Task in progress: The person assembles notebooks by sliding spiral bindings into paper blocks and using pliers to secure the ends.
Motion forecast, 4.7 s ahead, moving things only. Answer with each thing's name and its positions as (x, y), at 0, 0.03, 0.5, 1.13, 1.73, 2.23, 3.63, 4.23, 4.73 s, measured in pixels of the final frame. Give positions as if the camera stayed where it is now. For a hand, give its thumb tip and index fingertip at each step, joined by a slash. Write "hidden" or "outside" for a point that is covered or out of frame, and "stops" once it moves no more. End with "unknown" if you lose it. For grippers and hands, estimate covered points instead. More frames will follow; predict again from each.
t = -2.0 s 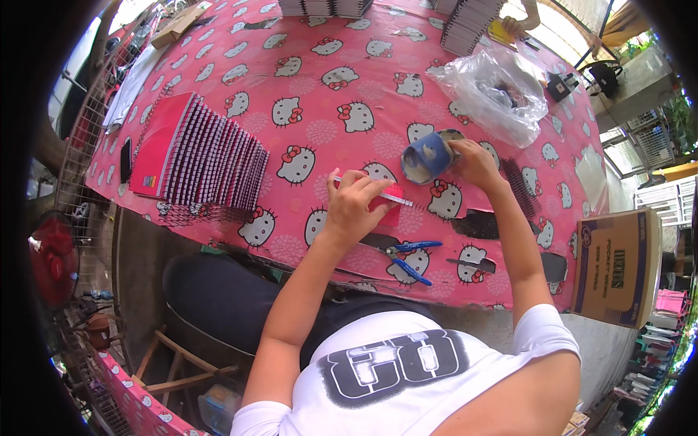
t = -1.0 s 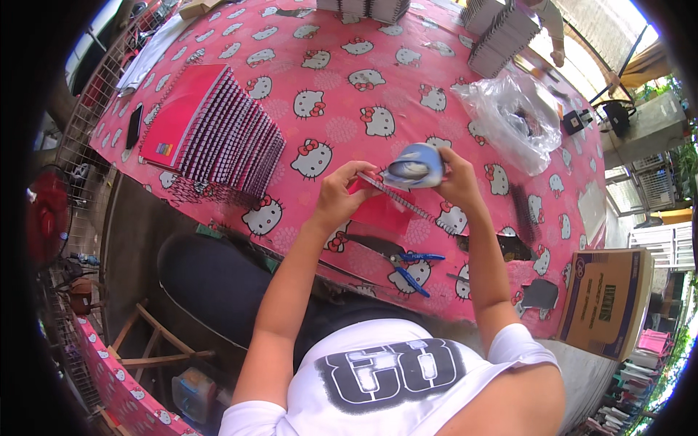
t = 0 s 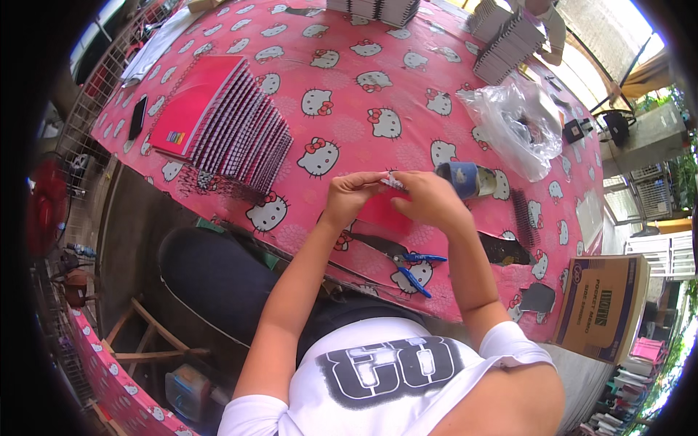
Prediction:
blue-handled pliers: (411, 267) (411, 267) (409, 264) (423, 223) (405, 214) (413, 241) (425, 267) stops
pink notebook: (386, 192) (387, 192) (413, 191) (390, 167) (376, 160) (387, 170) (192, 105) stops
pink notebook: (385, 217) (385, 217) (385, 217) (385, 217) (385, 217) (385, 217) (385, 217) (401, 201) (401, 203)
black spiral coil: (393, 181) (393, 181) (419, 184) (399, 160) (387, 157) (395, 164) (211, 109) stops
black spiral coil: hidden hidden hidden hidden hidden hidden hidden (521, 205) (440, 204)
left hand: (380, 187)/(386, 173) (380, 187)/(386, 172) (393, 187)/(392, 175) (387, 175)/(374, 174) (381, 183)/(374, 183) (379, 187)/(366, 185) (400, 164)/(407, 143) (395, 190)/(398, 184) (408, 205)/(403, 196)
right hand: (398, 208)/(396, 180) (399, 207)/(398, 179) (409, 273)/(420, 245) (420, 239)/(436, 212) (404, 234)/(422, 200) (407, 257)/(412, 235) (509, 202)/(523, 200) (524, 218)/(527, 207) (440, 211)/(440, 197)

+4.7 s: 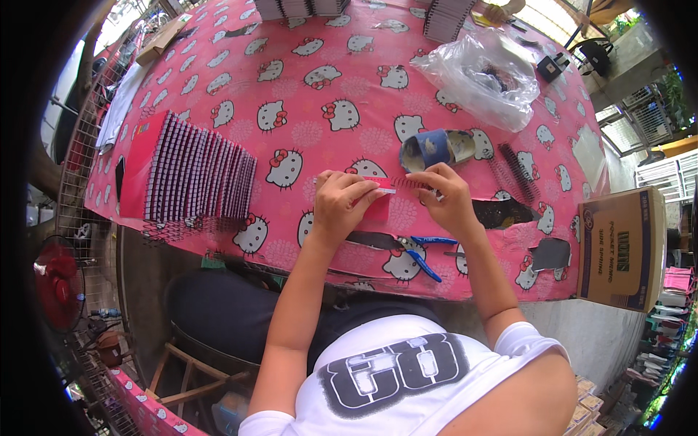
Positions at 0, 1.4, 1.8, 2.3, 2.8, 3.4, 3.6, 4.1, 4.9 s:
blue slide sandal: (437, 149) (431, 152) (461, 177) (390, 169) (376, 155) (416, 147) stops
blue-handled pliers: (420, 250) (420, 250) (420, 250) (420, 250) (420, 250) (420, 250) (423, 233) (354, 208) (425, 235)
pink notebook: (369, 195) (364, 201) (367, 201) (364, 198) (363, 197) (364, 175) (366, 172) (333, 165) (148, 159)
pink notebook: (376, 213) (376, 213) (376, 213) (376, 213) (376, 213) (376, 213) (376, 213) (376, 213) (355, 197)
black spiral coil: (412, 184) (407, 202) (407, 202) (395, 197) (374, 190) (361, 160) (365, 158) (346, 159) (168, 155)
left hand: (380, 193)/(373, 185) (363, 201)/(362, 190) (376, 203)/(367, 189) (356, 190)/(350, 174) (336, 186)/(330, 170) (336, 175)/(332, 165) (346, 169)/(339, 162) (338, 183)/(327, 179) (114, 179)/(114, 183)
right hand: (417, 191)/(411, 176) (441, 164)/(445, 141) (434, 180)/(434, 152) (406, 177)/(406, 159) (388, 170)/(383, 151) (423, 251)/(428, 218) (418, 248)/(424, 219) (368, 218)/(365, 199) (378, 206)/(374, 175)

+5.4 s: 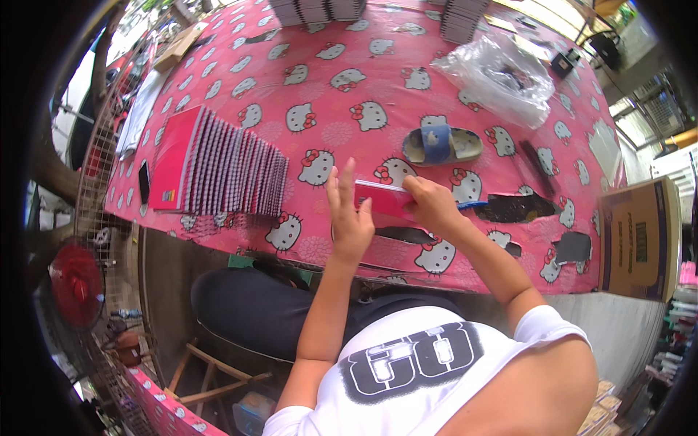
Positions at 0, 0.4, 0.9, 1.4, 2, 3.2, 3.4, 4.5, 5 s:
blue slide sandal: (442, 144) (442, 144) (442, 144) (442, 144) (442, 144) (452, 122) (451, 181) (405, 150) (460, 150)
blue-handled pliers: (469, 205) (469, 205) (469, 205) (469, 205) (469, 205) (469, 205) (469, 205) (469, 205) (448, 221)
pink notebook: (382, 199) (394, 197) (385, 198) (383, 197) (390, 196) (394, 200) (393, 201) (391, 201) (382, 176)
black spiral coil: hidden hidden (434, 198) (435, 196) (422, 195) (441, 199) (435, 197) (402, 188) (387, 170)
left hand: (372, 199)/(356, 163) (397, 195)/(403, 188) (405, 202)/(399, 196) (406, 201)/(398, 194) (399, 199)/(396, 189) (404, 205)/(394, 190) (404, 204)/(392, 192) (363, 190)/(358, 174) (380, 183)/(371, 176)
right hand: (409, 203)/(406, 189) (491, 155)/(503, 140) (431, 205)/(425, 191) (429, 198)/(425, 188) (410, 203)/(416, 187) (460, 149)/(467, 131) (441, 180)/(436, 156) (425, 156)/(425, 142) (455, 230)/(460, 205)

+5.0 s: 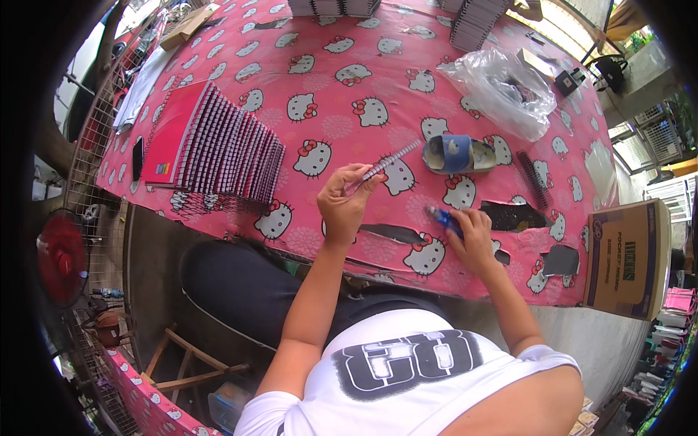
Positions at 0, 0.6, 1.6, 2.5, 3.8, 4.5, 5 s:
blue-handled pliers: (444, 219) (380, 218) hidden (404, 192) (404, 192) (404, 192) (409, 199)
pink notebook: (378, 171) (347, 170) (192, 125) (199, 131) (181, 150) (167, 139) (167, 139)
black spiral coil: (384, 166) (355, 166) (213, 134) (221, 128) (201, 148) (187, 134) (187, 134)
stack of pink spiral notebooks: (216, 147) (216, 147) (216, 147) (216, 147) (211, 155) (194, 151) (194, 151)
left hand: (375, 178)/(367, 170) (344, 194)/(338, 193) (126, 169)/(152, 149) (153, 209)/(175, 180) (209, 179)/(205, 179) (149, 210)/(165, 178) (211, 198)/(180, 195)
right hand: (446, 232)/(453, 208) (400, 205)/(376, 213) (201, 87)/(206, 72) (279, 108)/(284, 109) (245, 91)/(262, 122) (227, 158)/(252, 89) (412, 213)/(414, 190)

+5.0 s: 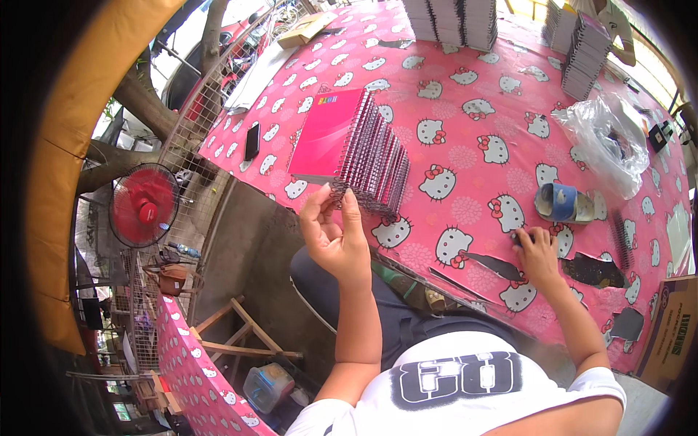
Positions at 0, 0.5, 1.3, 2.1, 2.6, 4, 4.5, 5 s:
blue-handled pliers: (516, 239) (392, 176) (378, 174) (395, 179) (388, 183) (395, 184) (398, 184) (391, 189)
left hand: (354, 199)/(324, 188) (349, 191)/(332, 183) (342, 190)/(328, 186) (340, 188)/(321, 183) (346, 186)/(326, 183) (351, 193)/(332, 190) (353, 193)/(334, 190) (363, 194)/(341, 191)
right hand: (514, 253)/(520, 231) (403, 190)/(390, 154) (394, 190)/(413, 160) (395, 179)/(418, 158) (388, 190)/(409, 162) (398, 186)/(418, 163) (399, 192)/(417, 164) (395, 197)/(418, 176)

